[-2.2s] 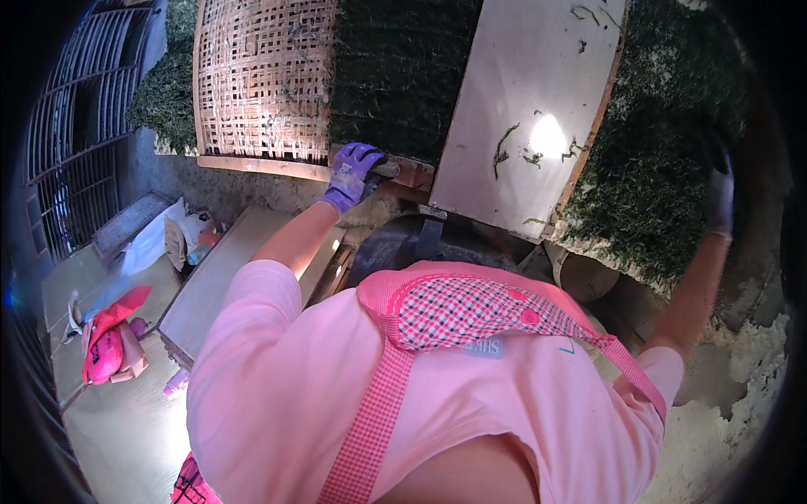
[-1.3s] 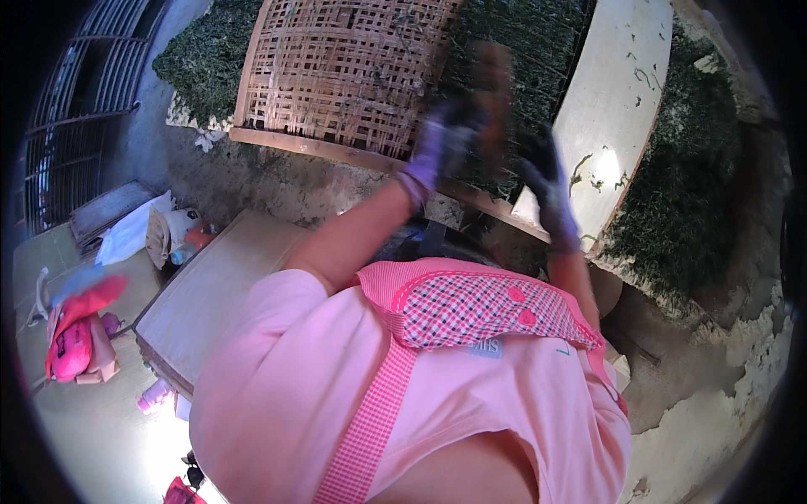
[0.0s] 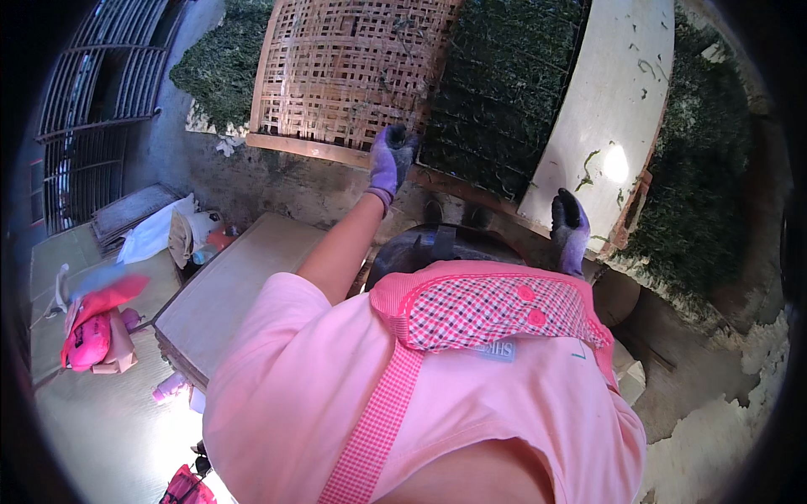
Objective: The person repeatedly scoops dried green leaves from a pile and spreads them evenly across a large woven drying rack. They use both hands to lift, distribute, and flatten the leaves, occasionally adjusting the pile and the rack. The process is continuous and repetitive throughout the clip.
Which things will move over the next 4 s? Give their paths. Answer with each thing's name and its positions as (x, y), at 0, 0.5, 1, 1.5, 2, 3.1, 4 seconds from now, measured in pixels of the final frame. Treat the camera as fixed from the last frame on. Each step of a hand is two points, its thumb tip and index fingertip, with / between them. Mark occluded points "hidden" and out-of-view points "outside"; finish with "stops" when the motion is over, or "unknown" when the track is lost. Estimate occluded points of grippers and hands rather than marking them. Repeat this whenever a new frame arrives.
ladder-like slatted frame: (504, 76) (508, 63) (508, 48) (510, 60) (558, 29) (402, 11) (417, 14)
left hand: (416, 145)/(409, 134) (413, 155)/(415, 152) (418, 162)/(420, 156) (412, 155)/(403, 153) (400, 106)/(396, 106) (340, 111)/(342, 107) (325, 119)/(331, 117)
right hand: (555, 202)/(559, 191) (443, 190)/(433, 178) (464, 167)/(467, 148) (487, 228)/(477, 210) (575, 214)/(538, 138) (364, 138)/(363, 128) outside

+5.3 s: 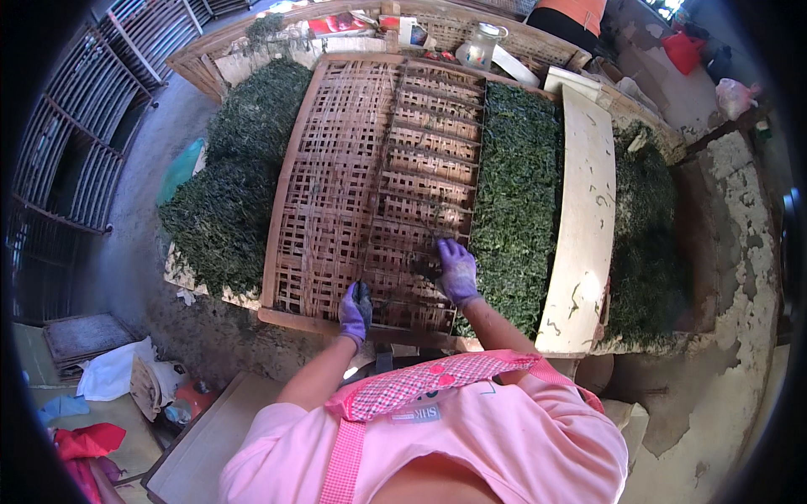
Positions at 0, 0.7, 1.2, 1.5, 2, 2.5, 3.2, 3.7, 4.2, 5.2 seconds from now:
small wooden trowel: (610, 307) (610, 307) (595, 293) (628, 306) (619, 287) (556, 269) (509, 191) stops
long white board: (588, 214) (588, 214) (563, 216) (583, 216) (575, 210) (515, 202) (528, 202) (519, 218) stops
left hand: (363, 287)/(364, 283) (412, 303)/(414, 292) (529, 355)/(526, 362) (540, 359)/(534, 368) (528, 301)/(534, 299) (478, 296)/(476, 296) (406, 292)/(411, 285) (494, 355)/(523, 335) (459, 314)/(495, 293) (466, 323)/(498, 301)
right hand: (439, 275)/(438, 242) (550, 290)/(556, 286) (590, 310)/(596, 305) (624, 315)/(619, 308) (618, 297)/(608, 291) (558, 276)/(554, 271) (494, 328)/(489, 335) (438, 440)/(438, 434) (488, 448)/(491, 450) (502, 456)/(498, 455)

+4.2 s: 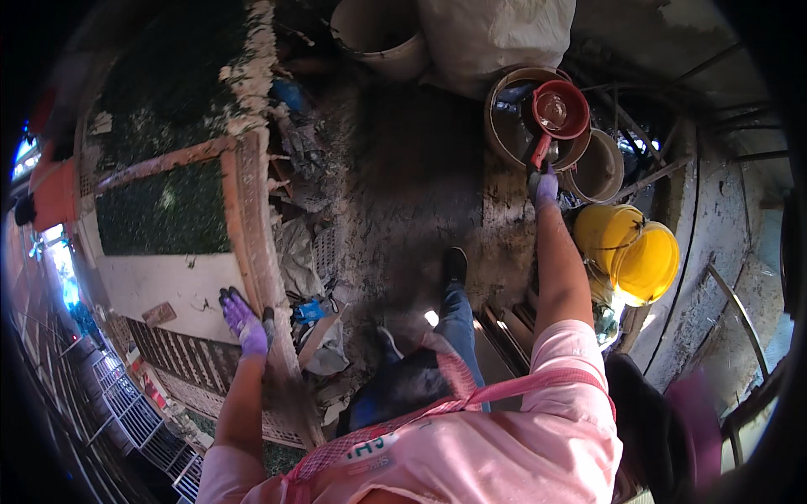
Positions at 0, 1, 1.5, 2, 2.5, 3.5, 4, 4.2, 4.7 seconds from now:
red plastic water scoop: (559, 110) (529, 121) (403, 190) (251, 494) (263, 500) (202, 459) (223, 470) (233, 467) (242, 468)
left hand: (268, 309)/(228, 291) (268, 309)/(229, 292) (279, 298)/(244, 270) (341, 418)/(322, 405) (382, 454)/(382, 446) (264, 442)/(253, 445) (308, 457)/(300, 457) (307, 462)/(298, 468) (367, 475)/(365, 479)
right hand: (532, 167)/(539, 158) (548, 145)/(547, 150) (539, 198)/(532, 191) (308, 446)/(308, 434) (274, 462)/(276, 455) (205, 431)/(208, 427) (219, 443)/(221, 434) (227, 445)/(227, 434) (241, 448)/(238, 436)

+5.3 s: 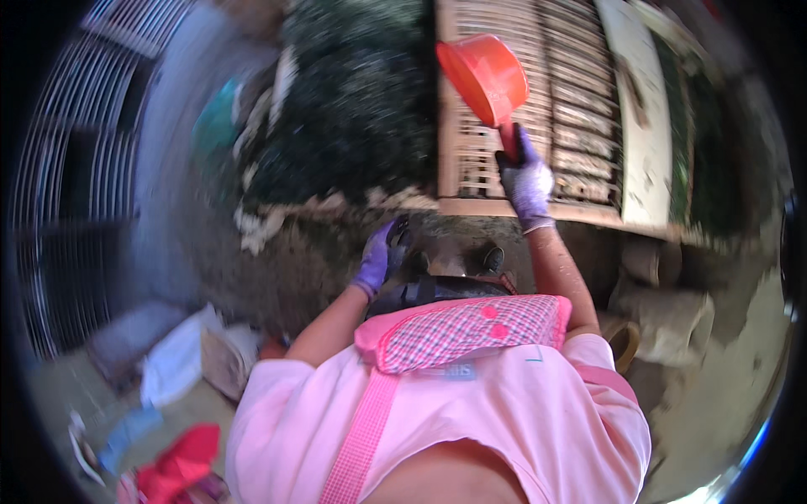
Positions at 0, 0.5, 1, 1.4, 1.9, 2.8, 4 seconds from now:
red plastic water scoop: (484, 78) (637, 299) (606, 345) (626, 341) (671, 250) (429, 51) (426, 109)
left hand: (404, 237)/(402, 218) (594, 243)/(603, 219) (585, 196)/(599, 182) (586, 211)/(596, 193) (589, 233)/(597, 209) (319, 280)/(318, 270) (346, 231)/(338, 217)
right hand: (497, 158)/(519, 133) (624, 305)/(619, 303) (597, 345)/(593, 350) (614, 348)/(614, 343) (654, 306)/(652, 303) (475, 98)/(467, 86) (472, 161)/(472, 137)

